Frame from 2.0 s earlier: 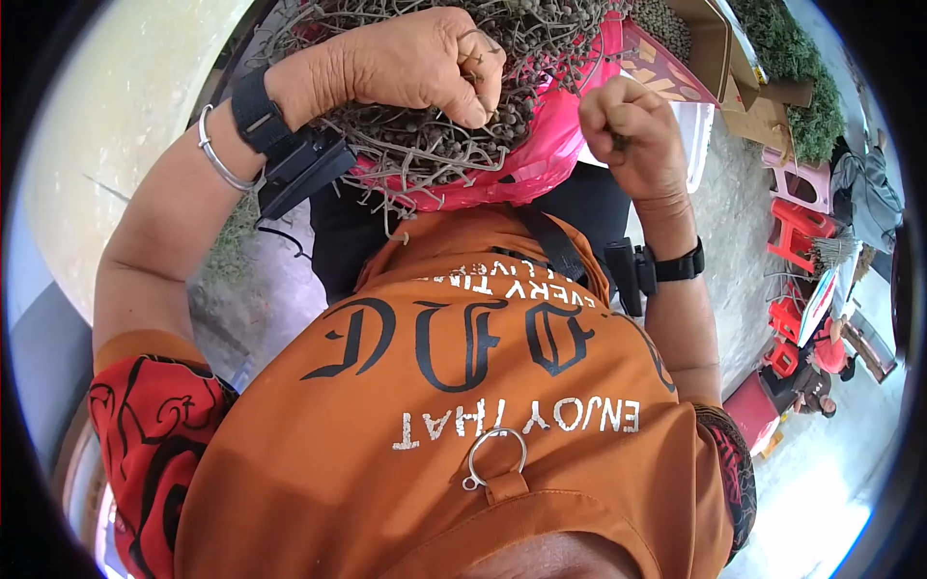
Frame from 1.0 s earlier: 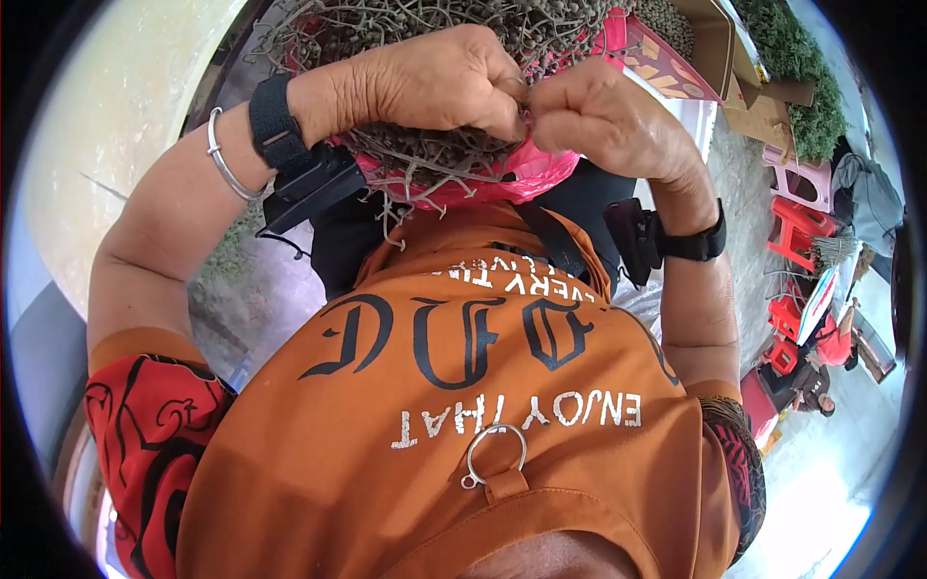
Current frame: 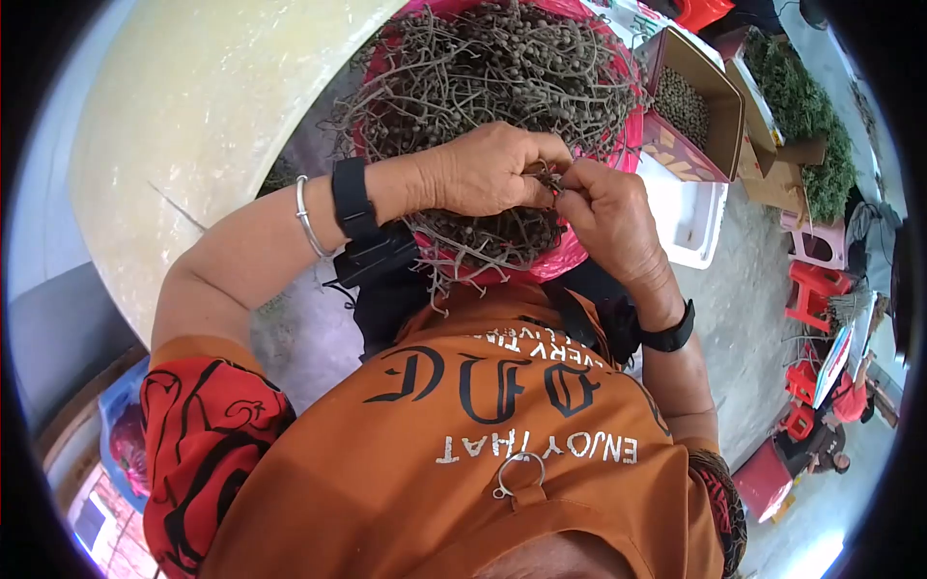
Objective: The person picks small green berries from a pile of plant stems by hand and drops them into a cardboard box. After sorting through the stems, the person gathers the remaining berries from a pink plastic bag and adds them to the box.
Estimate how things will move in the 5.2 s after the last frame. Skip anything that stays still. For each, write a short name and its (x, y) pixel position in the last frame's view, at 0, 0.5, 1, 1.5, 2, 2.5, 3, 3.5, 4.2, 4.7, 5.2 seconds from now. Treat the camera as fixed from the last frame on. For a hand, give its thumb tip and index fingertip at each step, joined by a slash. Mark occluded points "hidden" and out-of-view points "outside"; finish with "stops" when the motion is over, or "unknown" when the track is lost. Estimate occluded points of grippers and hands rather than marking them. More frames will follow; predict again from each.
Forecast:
small berry sprig: (547, 178) (556, 210) (549, 188) (548, 196) (540, 174) (538, 181) (529, 160) (531, 186) (532, 164) (533, 173) (543, 182)
handful of small green berries: hidden hidden hidden hidden (623, 194) hidden hidden hidden (611, 209) (616, 214) (621, 220)
left hand: (551, 207)/(545, 189) (554, 227)/(535, 221) (549, 213)/(522, 213) (545, 216)/(526, 210) (547, 203)/(530, 204) (544, 182)/(546, 188) (532, 186)/(532, 188) (541, 215)/(541, 211) (544, 181)/(535, 190) (535, 191)/(557, 172) (540, 210)/(543, 199)
right hand: (568, 196)/(569, 192) (584, 203)/(574, 217) (624, 186)/(603, 194) (544, 200)/(561, 208) (619, 196)/(618, 202) (552, 212)/(555, 190) (566, 202)/(566, 210) (540, 198)/(545, 206) (610, 204)/(605, 211) (520, 216)/(527, 215) (549, 164)/(558, 188)

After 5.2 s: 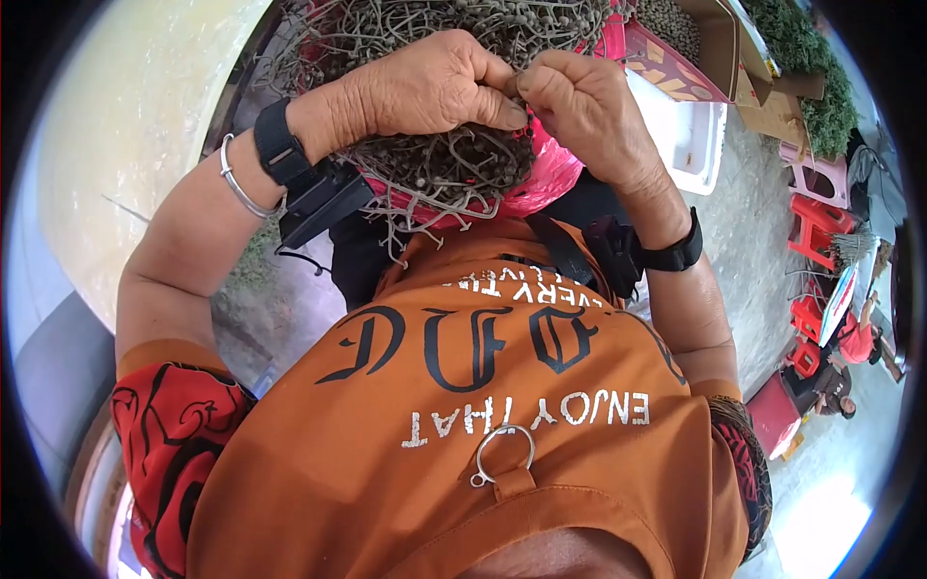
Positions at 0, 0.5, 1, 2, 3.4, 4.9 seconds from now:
small berry sprig: (519, 96) (509, 78) (551, 95) (523, 84) (532, 112) hidden
handful of small green berries: (619, 132) (628, 138) (577, 105) hidden hidden hidden
left hand: (519, 128)/(521, 116) (505, 101)/(477, 99) (527, 101)/(520, 92) (508, 111)/(497, 112) (529, 113)/(511, 123) (524, 76)/(485, 82)
right hand: (523, 73)/(537, 101) (651, 124)/(628, 148) (583, 97)/(571, 92) (533, 87)/(530, 81) (521, 137)/(537, 115) (656, 34)/(660, 46)

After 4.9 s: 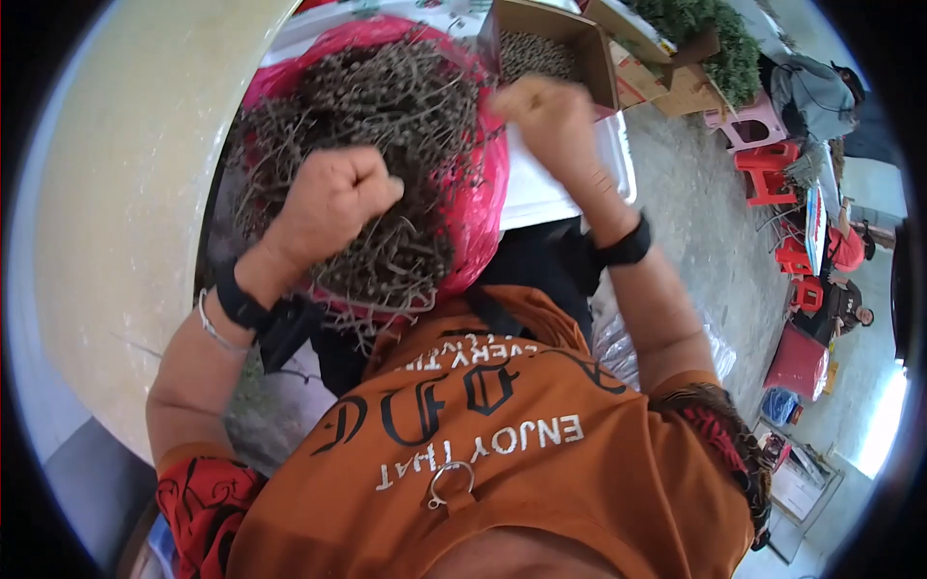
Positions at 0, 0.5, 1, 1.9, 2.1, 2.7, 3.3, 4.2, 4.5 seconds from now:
pink plastic bag of berry stems: (377, 159) (377, 159) (377, 159) (391, 171) (372, 164) (376, 148) (363, 170) stops
left hand: (396, 186)/(371, 201) (386, 182)/(368, 183) (412, 280)/(394, 257) (297, 107)/(300, 108) (276, 94)/(277, 92) (297, 98)/(297, 96) (348, 108)/(341, 108) (377, 124)/(351, 129) (402, 151)/(383, 134)
right hand: (491, 96)/(503, 102) (552, 71)/(543, 50) (476, 253)/(472, 247) (529, 194)/(530, 187) (525, 191)/(521, 187) (448, 176)/(446, 165) (569, 61)/(571, 55) (427, 210)/(427, 204) (445, 170)/(446, 173)

